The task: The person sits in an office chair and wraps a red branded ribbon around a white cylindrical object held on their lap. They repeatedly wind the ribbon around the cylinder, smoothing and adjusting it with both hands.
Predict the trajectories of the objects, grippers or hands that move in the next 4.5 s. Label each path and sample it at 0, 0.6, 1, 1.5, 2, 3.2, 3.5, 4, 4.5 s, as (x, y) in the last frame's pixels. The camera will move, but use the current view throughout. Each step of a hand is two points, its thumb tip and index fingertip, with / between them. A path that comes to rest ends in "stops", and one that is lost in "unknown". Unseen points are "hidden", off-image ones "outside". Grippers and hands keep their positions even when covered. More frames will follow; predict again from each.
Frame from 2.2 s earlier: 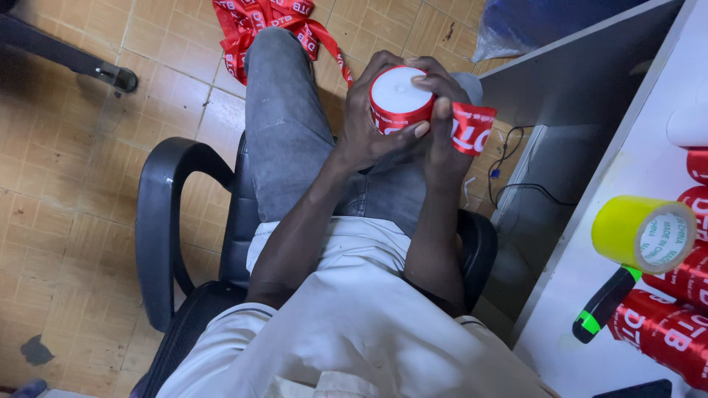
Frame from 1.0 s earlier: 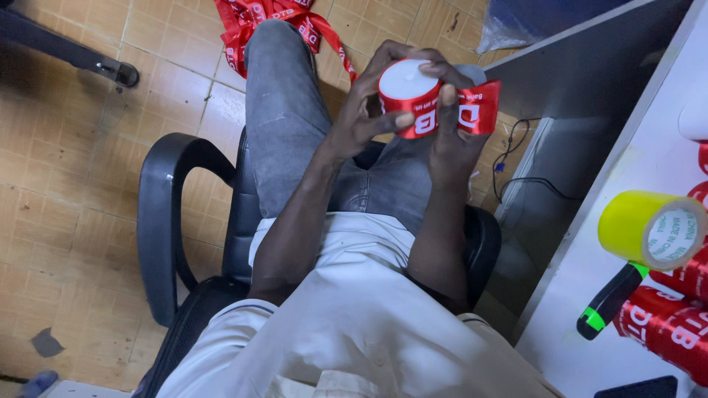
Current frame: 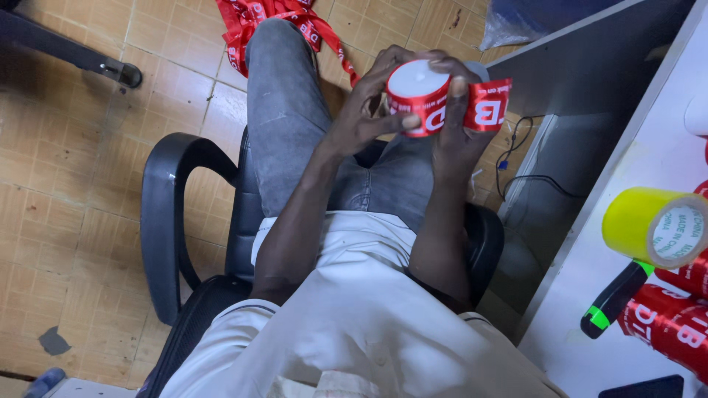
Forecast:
white cylindrical spool: (419, 94) (419, 88) (412, 101) (418, 92) (408, 103) (425, 95) (406, 100) stops
red branded ribbon: (486, 106) (481, 109) (480, 106) (480, 126) (475, 107) (495, 116) (473, 118) stops
left hand: (421, 127)/(433, 65) (426, 115)/(428, 72) (416, 136)/(424, 86) (438, 116)/(425, 60) (419, 121)/(418, 73) (421, 125)/(430, 66) (429, 129)/(421, 71) (428, 123)/(426, 71) (427, 121)/(425, 74)
right hand: (455, 87)/(436, 74) (449, 82)/(438, 68) (450, 84)/(425, 84) (450, 99)/(434, 75) (447, 96)/(423, 78) (464, 92)/(464, 82) (447, 97)/(423, 85) (443, 96)/(435, 73) (436, 90)/(427, 73)

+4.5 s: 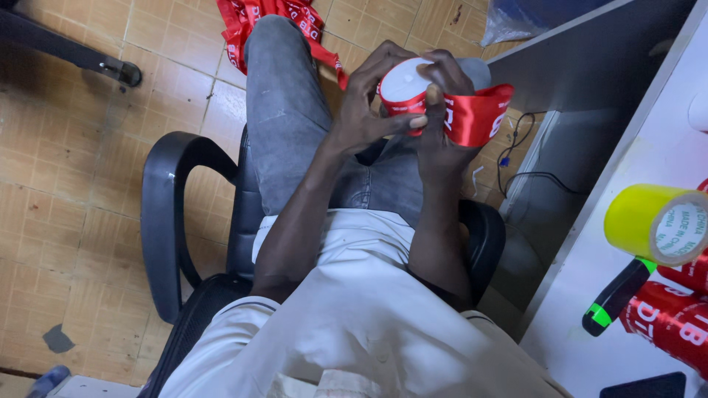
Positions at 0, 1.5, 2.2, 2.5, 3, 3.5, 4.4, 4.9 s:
white cylindrical spool: (408, 92) (400, 94) (408, 102) (406, 89) (404, 95) (405, 96) (423, 94) (428, 98)
red branded ribbon: (476, 116) (471, 109) (476, 99) (477, 107) (475, 99) (473, 111) (489, 108) (497, 116)
left hand: (427, 117)/(424, 69) (419, 116)/(416, 74) (415, 136)/(420, 81) (424, 117)/(417, 71) (421, 116)/(417, 68) (424, 123)/(422, 75) (429, 123)/(429, 73) (431, 128)/(432, 76)
right hand: (436, 86)/(427, 68) (428, 94)/(420, 68) (442, 90)/(418, 79) (434, 87)/(432, 65) (437, 87)/(431, 69) (434, 92)/(427, 77) (462, 87)/(446, 74) (471, 94)/(451, 84)

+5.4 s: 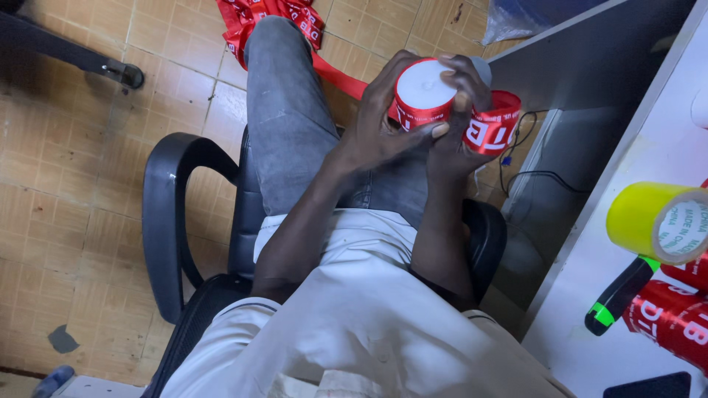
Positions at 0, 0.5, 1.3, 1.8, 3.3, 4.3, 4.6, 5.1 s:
white cylindrical spool: (425, 94) (410, 103) (417, 101) (414, 105) (416, 105) (403, 105) (415, 88) (420, 89)
red branded ribbon: (492, 125) (486, 124) (483, 96) (482, 102) (483, 102) (475, 109) (480, 123) (486, 121)
left hand: (447, 126)/(435, 69) (442, 130)/(419, 76) (423, 127)/(422, 82) (419, 134)/(424, 75) (416, 139)/(420, 75) (411, 125)/(417, 78) (436, 120)/(422, 60) (435, 120)/(425, 67)
right hand: (450, 117)/(453, 83) (461, 117)/(446, 105) (463, 86)/(439, 73) (454, 92)/(435, 80) (464, 88)/(431, 77) (443, 96)/(419, 78) (454, 94)/(439, 69) (454, 94)/(440, 71)

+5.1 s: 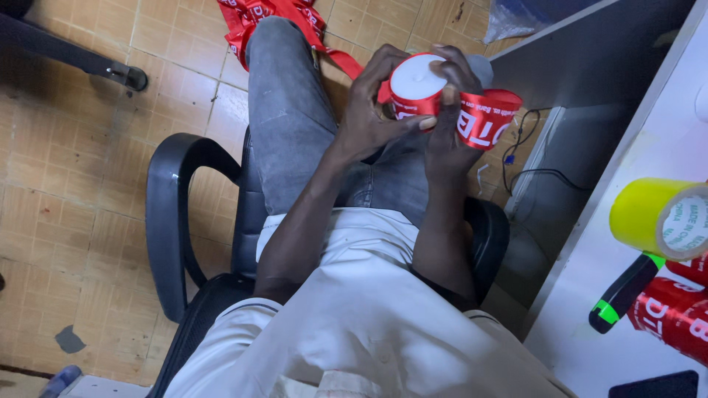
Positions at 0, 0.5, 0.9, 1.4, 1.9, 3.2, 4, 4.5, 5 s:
white cylindrical spool: (419, 87) (422, 86) (423, 89) (418, 93) (408, 102) (409, 87) (401, 94) (402, 96) (409, 92)
red branded ribbon: (486, 118) (486, 109) (487, 107) (485, 107) (480, 106) (478, 126) (472, 120) (471, 114) (477, 101)
left hand: (434, 119)/(424, 65) (439, 125)/(422, 63) (425, 119)/(423, 64) (415, 126)/(424, 69) (413, 139)/(423, 76) (433, 118)/(413, 57) (427, 118)/(408, 69) (420, 135)/(411, 78) (421, 128)/(416, 78)
right hand: (453, 92)/(439, 69) (464, 88)/(449, 66) (463, 85)/(439, 71) (457, 94)/(437, 79) (446, 100)/(422, 88) (453, 95)/(438, 67) (443, 98)/(418, 77) (429, 91)/(415, 72) (445, 79)/(428, 64)

